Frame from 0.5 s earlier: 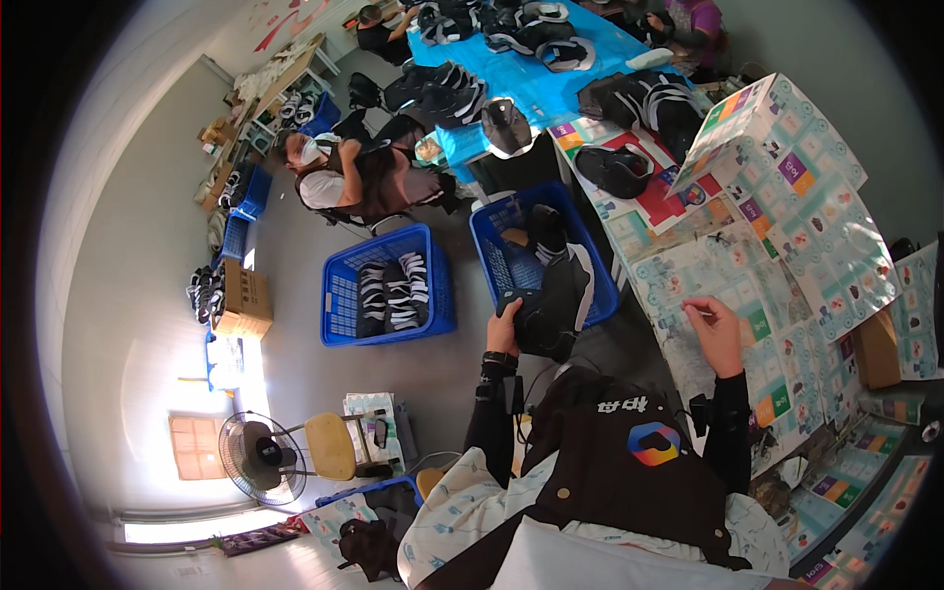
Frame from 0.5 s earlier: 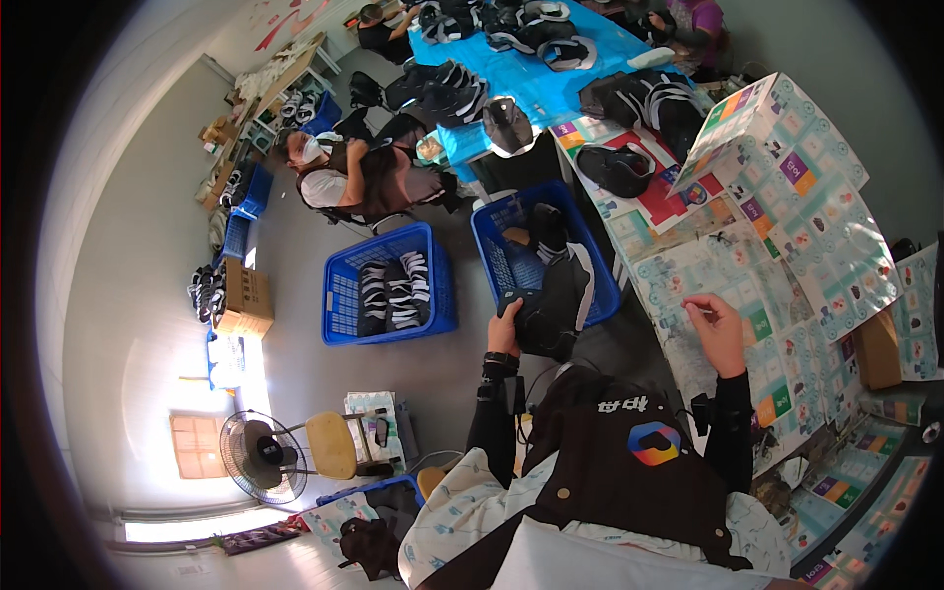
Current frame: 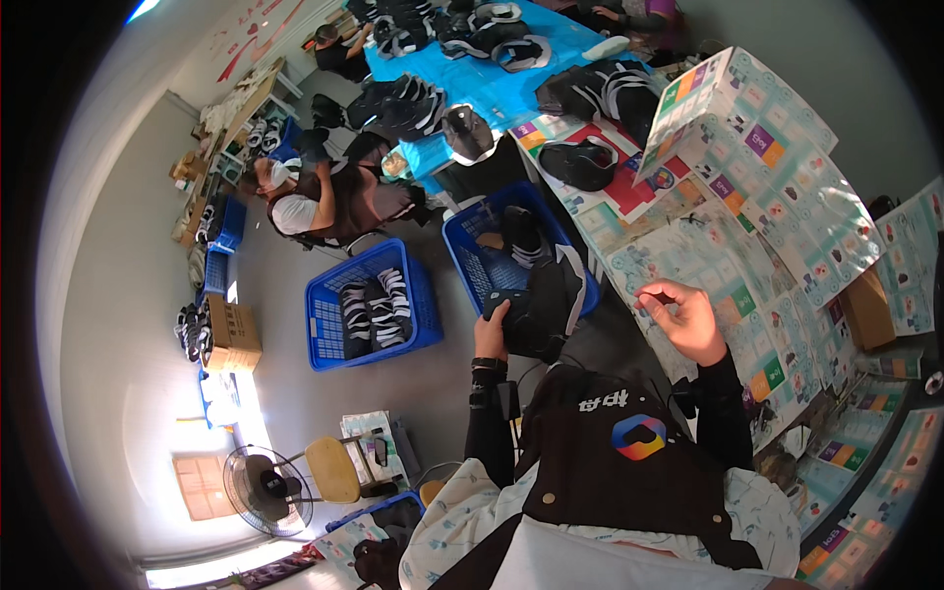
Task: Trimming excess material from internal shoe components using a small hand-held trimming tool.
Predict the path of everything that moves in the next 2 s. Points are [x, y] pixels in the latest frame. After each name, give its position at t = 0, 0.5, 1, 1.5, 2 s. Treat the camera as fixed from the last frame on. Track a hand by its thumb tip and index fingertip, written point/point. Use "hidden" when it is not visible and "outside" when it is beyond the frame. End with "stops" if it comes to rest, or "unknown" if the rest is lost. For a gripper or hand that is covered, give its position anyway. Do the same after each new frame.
black and white shoe upper: [543, 310] [544, 302] [623, 309] [707, 335] [694, 312]
small dark hand-held trimming tool: hidden hidden [755, 422] [751, 421] [775, 404]
left hand: [507, 298]/[511, 297] [512, 295]/[511, 291] [604, 281]/[611, 290] [717, 300]/[712, 308] [695, 273]/[694, 274]
right hand: [649, 296]/[644, 289] [689, 381]/[698, 387] [709, 388]/[719, 387] [729, 431]/[752, 427] [755, 410]/[762, 407]

